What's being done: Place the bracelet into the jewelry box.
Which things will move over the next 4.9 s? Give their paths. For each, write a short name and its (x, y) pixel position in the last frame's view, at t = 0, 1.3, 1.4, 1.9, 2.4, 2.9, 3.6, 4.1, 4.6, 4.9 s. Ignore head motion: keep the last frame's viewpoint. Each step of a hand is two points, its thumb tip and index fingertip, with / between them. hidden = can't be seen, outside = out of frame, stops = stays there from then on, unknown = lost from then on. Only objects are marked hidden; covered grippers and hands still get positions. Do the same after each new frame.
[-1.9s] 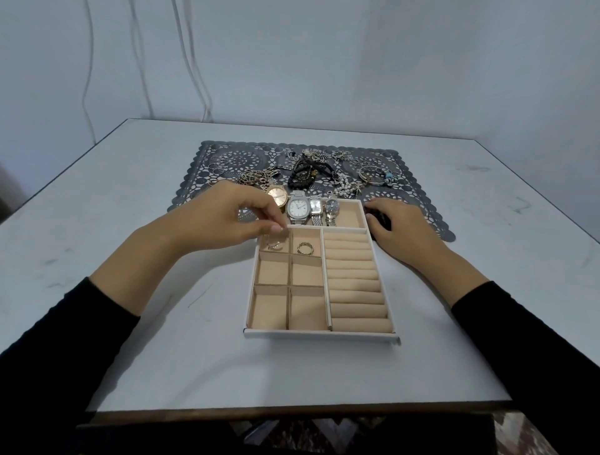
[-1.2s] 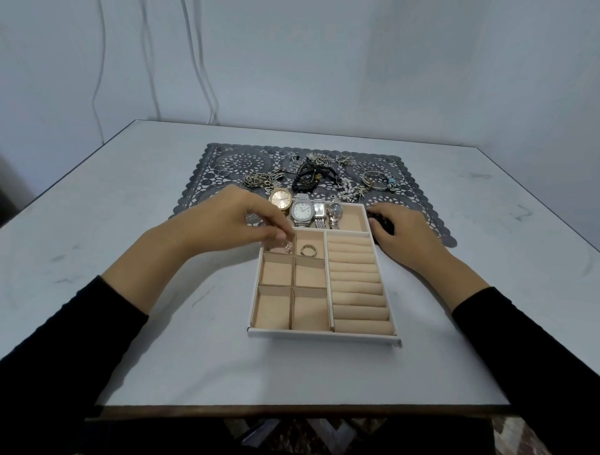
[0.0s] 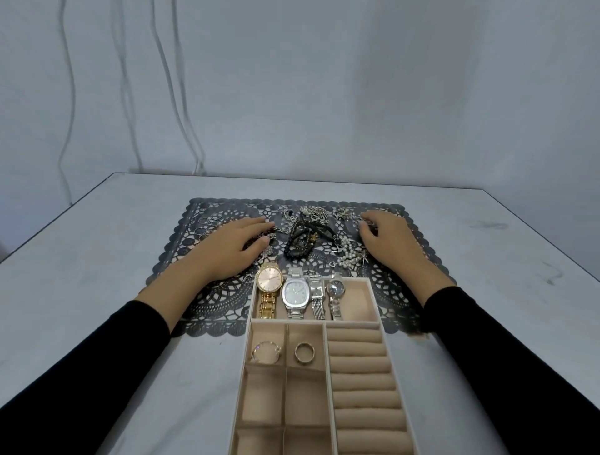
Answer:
pearl hoop earring: hidden hidden hidden (307, 213) (304, 198) (302, 202) (304, 196) (292, 200) (270, 222) (266, 245)
metal knot ring: hidden hidden hidden (338, 208) (340, 204) (338, 207) (338, 204) (340, 198) (330, 229) (316, 258)
left hand: (269, 238)/(275, 220) (304, 210)/(312, 205) (305, 210)/(313, 207) (302, 213)/(307, 211) (300, 189)/(304, 188) (301, 195)/(307, 192) (301, 190)/(306, 187) (290, 195)/(293, 189) (264, 220)/(267, 211) (260, 244)/(264, 232)
right hand: (361, 221)/(361, 215) (340, 214)/(335, 212) (340, 213)/(334, 212) (342, 209)/(337, 206) (345, 206)/(341, 202) (343, 209)/(338, 204) (340, 206)/(336, 198) (342, 203)/(342, 190) (331, 231)/(334, 215) (324, 267)/(323, 243)

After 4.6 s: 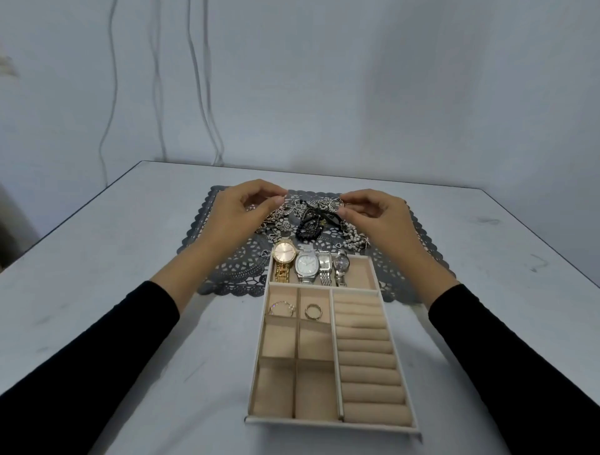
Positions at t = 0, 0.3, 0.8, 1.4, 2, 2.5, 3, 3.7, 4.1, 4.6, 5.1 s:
pearl hoop earring: (287, 203) (285, 219) (286, 232) (292, 236) (291, 235) (293, 243) (298, 270) (287, 305) stops
metal knot ring: (338, 210) (327, 229) (319, 283) (311, 304) stops
left hand: (282, 201)/(284, 194) (279, 219)/(283, 209) (279, 232)/(285, 222) (286, 233)/(292, 224) (285, 236)/(291, 226) (288, 240)/(296, 229) (291, 267)/(301, 260) (286, 300)/(298, 295) (287, 301)/(302, 292) (255, 235)/(267, 225) (272, 224)/(276, 205)
right hand: (340, 212)/(342, 199) (333, 240)/(332, 221) (330, 288)/(319, 268) (318, 310)/(306, 293) (318, 305)/(305, 291) (377, 258)/(372, 242) (380, 273)/(378, 268) (380, 272)/(378, 265) (381, 272)/(378, 263) (392, 260)/(388, 249) (370, 222)/(369, 210)

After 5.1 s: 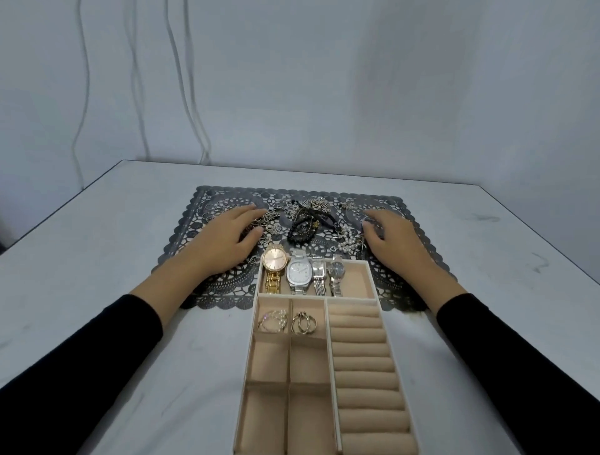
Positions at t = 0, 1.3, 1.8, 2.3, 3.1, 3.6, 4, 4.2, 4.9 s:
left hand: (262, 228)/(266, 207) (298, 195)/(304, 195) (305, 201)/(308, 201) (307, 201)/(307, 197) (305, 195)/(305, 192) (303, 195)/(304, 192) (303, 191)/(300, 189) (301, 204)/(299, 202) (307, 202)/(311, 194)
right hand: (366, 223)/(365, 211) (328, 197)/(323, 190) (326, 201)/(326, 199) (325, 204)/(325, 200) (337, 199)/(328, 194) (339, 194)/(335, 192) (339, 196)/(336, 195) (337, 201)/(333, 201) (323, 200)/(319, 196)

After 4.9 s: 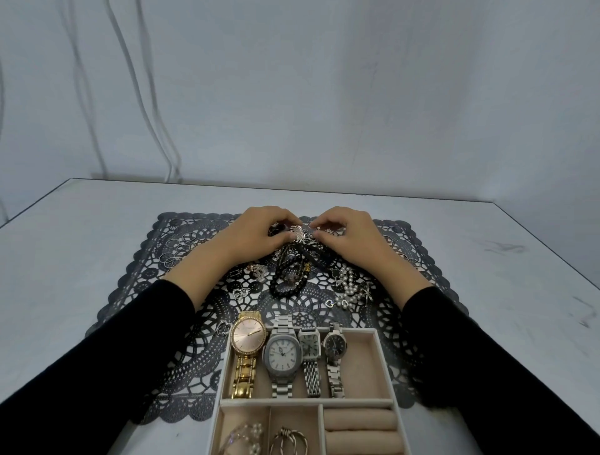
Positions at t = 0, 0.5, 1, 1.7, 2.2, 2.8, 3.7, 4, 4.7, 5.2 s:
silver shell-shaped earring: (314, 232) (309, 234) (319, 230) (325, 226) (320, 239) (297, 347) outside outside stops
silver shell-shaped earring: (298, 232) (296, 227) (294, 225) (290, 225) (255, 251) (238, 376) (239, 388) (238, 391) (244, 397) (247, 452)
left hand: (296, 234)/(301, 222) (294, 223)/(296, 219) (290, 221)/(292, 218) (288, 220)/(290, 212) (253, 244)/(255, 234) (233, 351)/(240, 338) (233, 378)/(239, 353) (231, 378)/(236, 356) (235, 395)/(248, 366) (245, 447)/(264, 412)
right hand: (315, 232)/(311, 226) (308, 235)/(303, 228) (325, 229)/(318, 219) (332, 227)/(331, 222) (331, 246)/(330, 233) (314, 354)/(309, 331) outside/(285, 435) (287, 453)/(276, 440) (396, 330)/(383, 310) (388, 346)/(380, 324)

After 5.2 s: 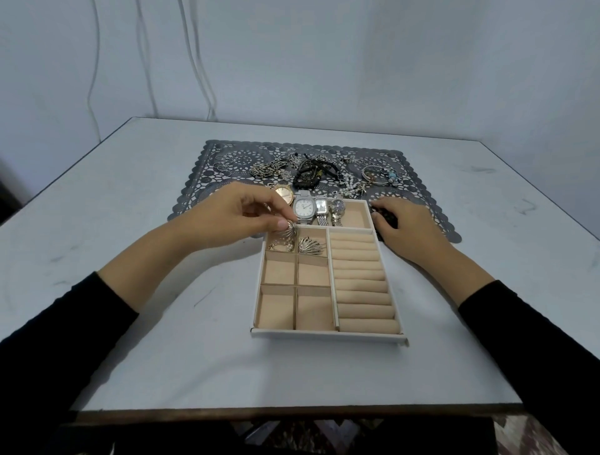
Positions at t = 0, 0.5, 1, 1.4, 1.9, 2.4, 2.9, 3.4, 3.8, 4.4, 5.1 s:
silver shell-shaped earring: (287, 232) (284, 242) stops
dangling earring with black stud: hidden hidden hidden hidden hidden hidden hidden (345, 159) (344, 152) (346, 134) (347, 136)
left hand: (287, 223)/(296, 216) (286, 235)/(297, 231) (291, 235)/(299, 232) (289, 235)/(296, 230) (287, 234)/(293, 226) (262, 168)/(271, 164) (276, 167)/(279, 151) (284, 161)/(290, 153) (278, 159)/(284, 158) (288, 150)/(290, 152) (296, 151)/(298, 152)
right hand: (374, 214)/(370, 205) (375, 213)/(370, 204) (375, 213)/(369, 209) (375, 212)/(368, 208) (375, 213)/(369, 207) (383, 184)/(379, 177) (355, 160)/(354, 152) (349, 157)/(345, 157) (347, 148)/(343, 151) (348, 126)/(345, 123) (349, 129)/(346, 127)

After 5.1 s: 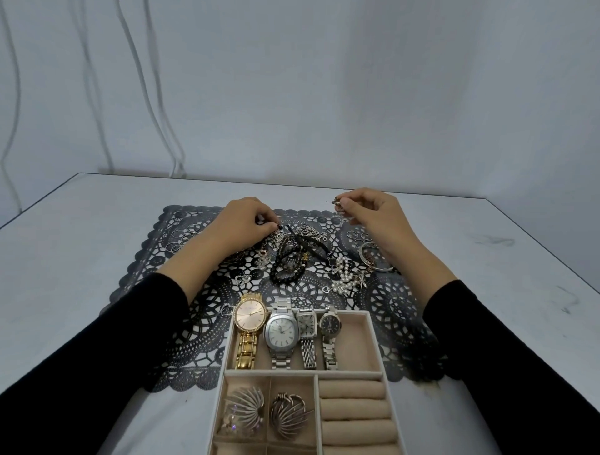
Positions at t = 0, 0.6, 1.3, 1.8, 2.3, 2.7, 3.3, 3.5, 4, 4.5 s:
dangling earring with black stud: (340, 209) (340, 209) (328, 223) (321, 265) (297, 409) outside outside outside outside outside
dangling earring with black stud: (279, 230) (278, 217) (268, 230) (243, 284) (205, 402) (186, 436) (175, 428) (183, 429) (207, 445) outside
left hand: (276, 223)/(279, 222) (278, 209)/(275, 209) (267, 218)/(263, 217) (244, 265)/(240, 255) (206, 370)/(209, 341) (178, 401)/(184, 367) (166, 391)/(174, 357) (174, 393)/(181, 360) (200, 411)/(200, 376) (229, 436)/(219, 411)
right hand: (343, 201)/(338, 198) (342, 203)/(339, 200) (329, 214)/(325, 210) (327, 252)/(318, 241) (306, 379)/(292, 360) outside outside outside outside (407, 334)/(388, 318)

